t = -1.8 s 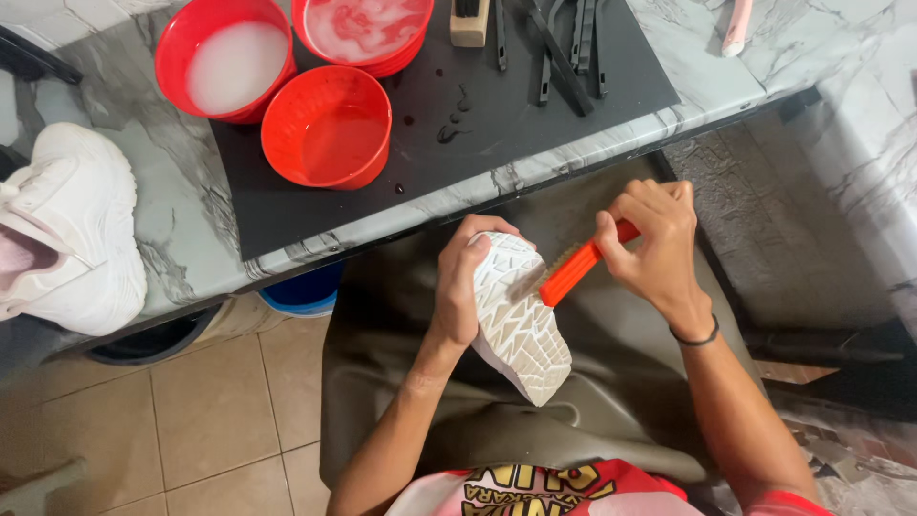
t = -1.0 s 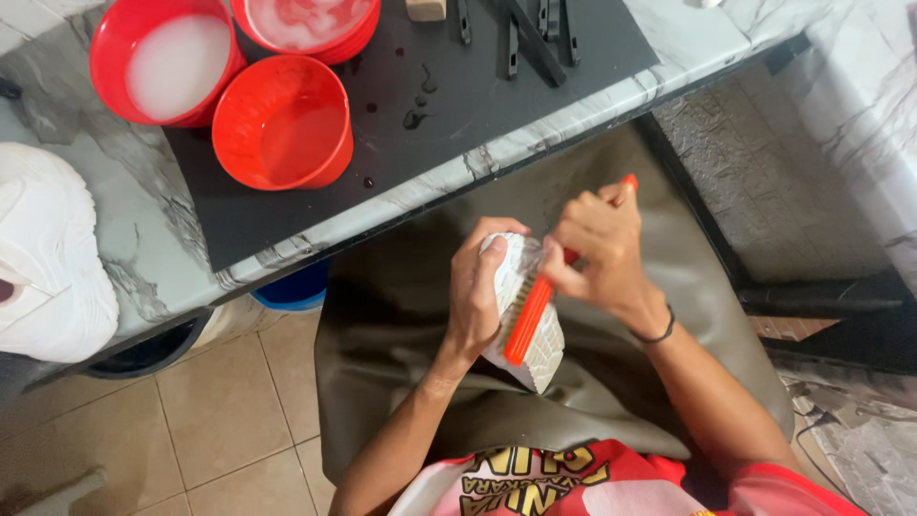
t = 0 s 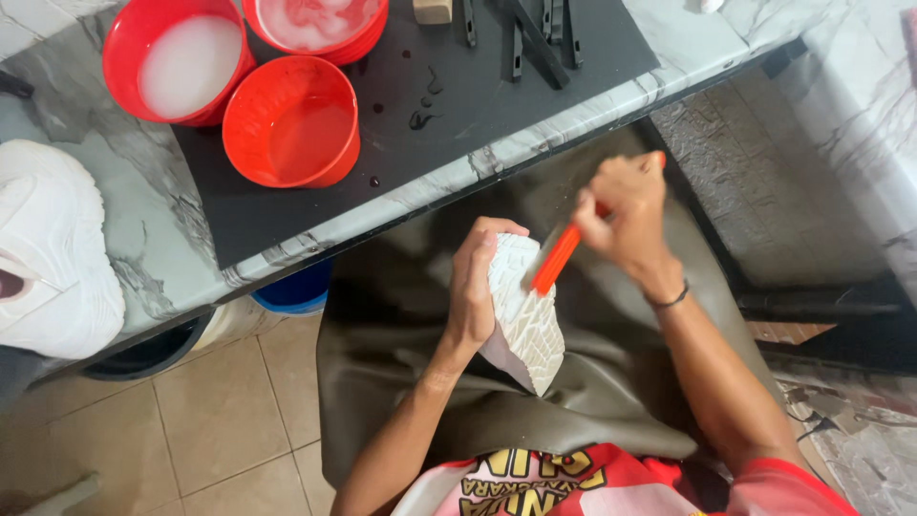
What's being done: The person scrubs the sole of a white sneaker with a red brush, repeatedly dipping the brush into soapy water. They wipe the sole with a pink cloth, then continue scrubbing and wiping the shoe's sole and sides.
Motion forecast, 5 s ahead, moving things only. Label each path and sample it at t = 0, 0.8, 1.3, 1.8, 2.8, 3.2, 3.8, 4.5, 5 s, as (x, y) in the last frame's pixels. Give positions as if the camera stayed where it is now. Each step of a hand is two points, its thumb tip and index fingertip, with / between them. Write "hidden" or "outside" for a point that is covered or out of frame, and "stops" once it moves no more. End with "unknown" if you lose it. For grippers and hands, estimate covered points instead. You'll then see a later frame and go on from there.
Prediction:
white sneaker: (521, 311) (536, 309) (538, 306) (529, 307) (516, 238) (519, 245) (519, 235) stops
red long-handled brush: (580, 226) (558, 198) (561, 180) (549, 220) (548, 212) (590, 126) (604, 116) (554, 235) (555, 235)
left hand: (491, 247)/(528, 246) (530, 220)/(557, 224) (526, 216)/(552, 221) (513, 223)/(546, 234) (469, 157)/(527, 158) (450, 167)/(513, 159) (441, 166)/(504, 157) (436, 171)/(496, 164) (436, 164)/(496, 158)
right hand: (581, 203)/(603, 224) (534, 193)/(575, 194) (526, 181)/(570, 178) (523, 214)/(562, 218) (536, 186)/(564, 210) (592, 86)/(618, 119) (601, 77)/(619, 110) (554, 193)/(585, 223) (567, 195)/(591, 229)

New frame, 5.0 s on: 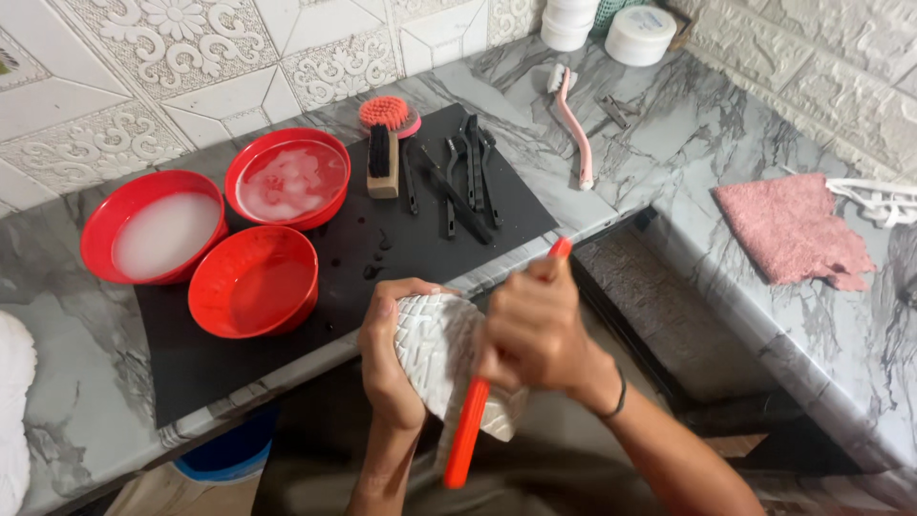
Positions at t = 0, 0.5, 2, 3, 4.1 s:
white sneaker: (454, 365) (456, 366) (448, 363) (471, 369) (485, 395)
red long-handled brush: (490, 365) (516, 299) (486, 355) (495, 337) (485, 353)
left hand: (386, 311)/(436, 304) (381, 312)/(431, 301) (375, 299)/(426, 293) (418, 290)/(465, 290) (448, 295)/(485, 303)
right hand: (495, 331)/(518, 358) (531, 266)/(542, 291) (470, 339)/(501, 351) (474, 317)/(510, 331) (454, 343)/(493, 345)

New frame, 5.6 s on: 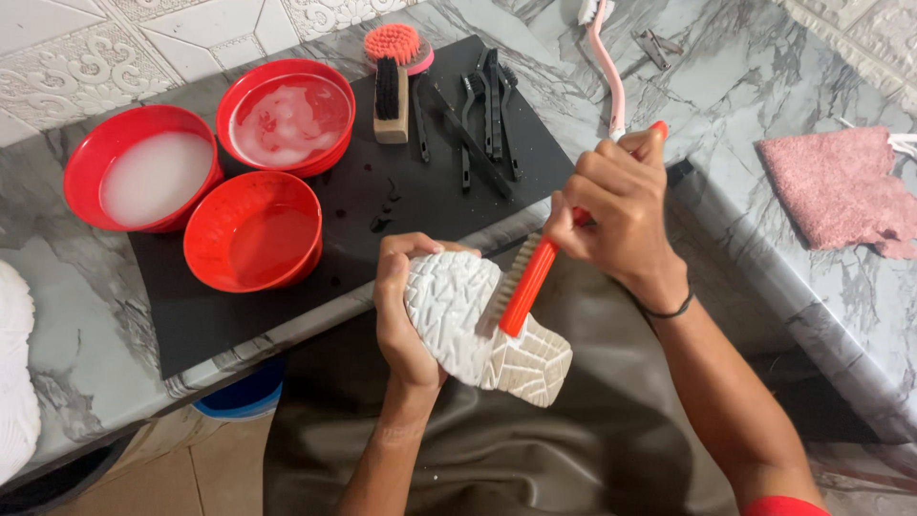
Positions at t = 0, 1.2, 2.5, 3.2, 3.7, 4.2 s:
white sneaker: (483, 327) (475, 328) (491, 330) (497, 375) (486, 421) (488, 440)
red long-handled brush: (562, 232) (529, 319) (548, 270) (563, 255) (509, 343) (468, 419)
left hand: (396, 266)/(438, 259) (394, 257)/(437, 252) (414, 259)/(459, 256) (470, 273)/(505, 284) (498, 314)/(511, 328) (466, 319)/(471, 333)
right hand: (554, 201)/(585, 228) (506, 306)/(544, 317) (544, 232)/(569, 252) (535, 260)/(565, 275) (481, 342)/(514, 333) (450, 365)/(481, 343)

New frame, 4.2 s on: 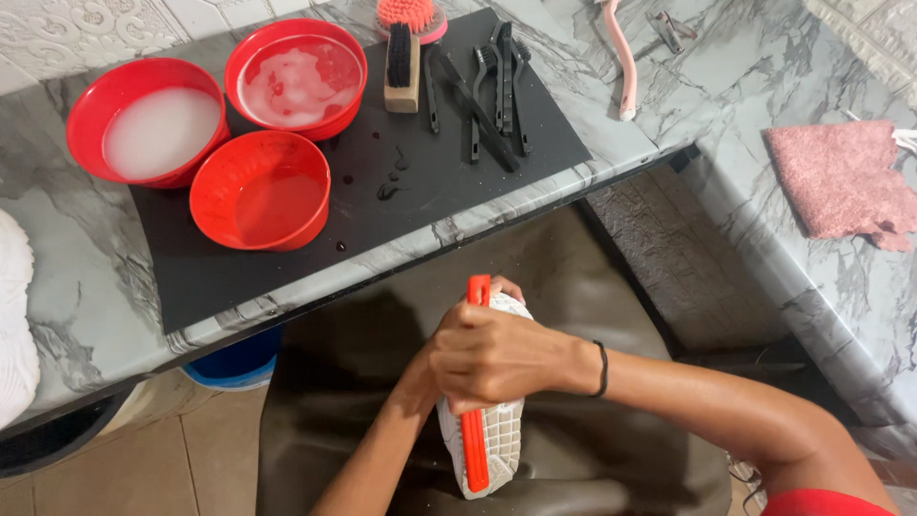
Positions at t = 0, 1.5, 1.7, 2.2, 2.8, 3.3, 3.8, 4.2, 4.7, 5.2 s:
white sneaker: (487, 413) (478, 401) (489, 413) (483, 401) (482, 394) (485, 390) (501, 392) (494, 411) (500, 417) (482, 396)
red long-handled brush: (474, 384) (520, 315) (503, 365) (563, 207) (543, 90) stops
pink cloth: (842, 181) (842, 181) (842, 181) (842, 181) (842, 181) (851, 175) (783, 262) (495, 319) (520, 363) (610, 364)
left hand: (471, 294)/(474, 309) (464, 300)/(493, 310) (485, 305)/(511, 319) (480, 305)/(510, 317) (466, 295)/(493, 312) (465, 294)/(490, 311) (492, 290)/(515, 310) (494, 319)/(511, 308) (506, 301)/(531, 323) (462, 305)/(492, 322)
right hand: (456, 334)/(486, 316) (502, 317)/(535, 320) (492, 325)/(527, 337) (550, 181)/(582, 207) (557, 116)/(551, 100) (804, 221)/(887, 175) (770, 318)/(775, 247) (502, 339)/(485, 303) (509, 405)/(477, 388) (602, 352)/(581, 326)

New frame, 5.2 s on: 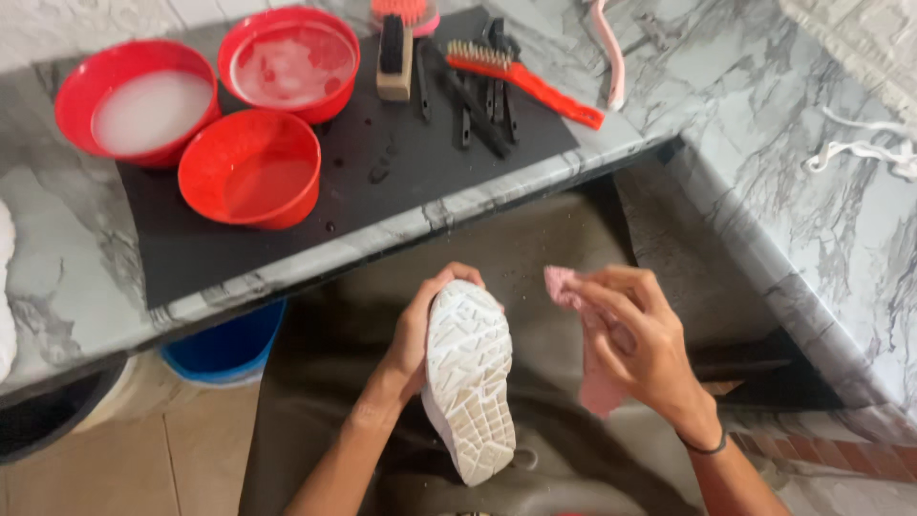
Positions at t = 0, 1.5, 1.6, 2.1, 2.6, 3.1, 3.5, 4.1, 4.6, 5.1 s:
white sneaker: (468, 381) (477, 390) (474, 393) (473, 389) (479, 392) (471, 391) (480, 386) (479, 390) (468, 383) (459, 272)
pink cloth: (595, 344) (494, 324) (498, 326) (514, 338) (496, 323) (512, 344) (527, 348) (493, 349) (569, 346) (503, 307)
left hand: (449, 291)/(479, 308) (455, 288)/(493, 310) (461, 295)/(495, 317) (453, 292)/(489, 314) (445, 286)/(502, 273) (452, 278)/(507, 271) (457, 276)/(506, 267) (463, 279)/(512, 273) (440, 350)/(486, 297) (427, 241)/(452, 187)
right hand: (588, 336)/(567, 309) (546, 337)/(500, 317) (529, 342)/(488, 329) (512, 338)/(487, 308) (499, 342)/(469, 317) (497, 362)/(462, 345) (498, 358)/(503, 334) (481, 340)/(477, 338) (567, 297)/(553, 292) (499, 307)/(482, 298)

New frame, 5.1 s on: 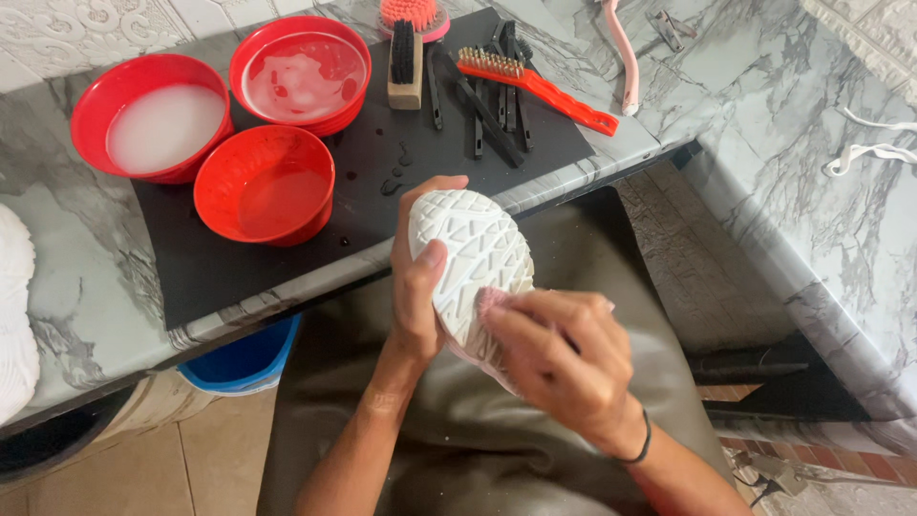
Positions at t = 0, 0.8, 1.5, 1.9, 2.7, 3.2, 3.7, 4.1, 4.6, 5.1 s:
white sneaker: (477, 287) (500, 267) (478, 282) (480, 272) (508, 326) (483, 272) (502, 258) (472, 183) (482, 193) (443, 279)
pink cloth: (523, 322) (536, 344) (544, 319) (528, 350) (516, 273) (573, 291) (853, 164) stops
left hand: (446, 257)/(469, 197) (471, 255)/(471, 186) (433, 276)/(446, 198) (417, 265)/(422, 195) (475, 271)/(516, 249) (415, 197)/(473, 187) (438, 146)/(502, 139) (325, 169)/(344, 138) (435, 226)/(417, 170) (362, 228)/(419, 213)
right hand: (517, 320)/(500, 311) (523, 333)/(521, 320) (525, 299)/(529, 284) (501, 340)/(495, 326) (503, 274)/(490, 253) (512, 373)/(499, 359) (725, 172)/(810, 104) (624, 238)/(579, 203) (589, 270)/(546, 230) (566, 126)/(575, 85)

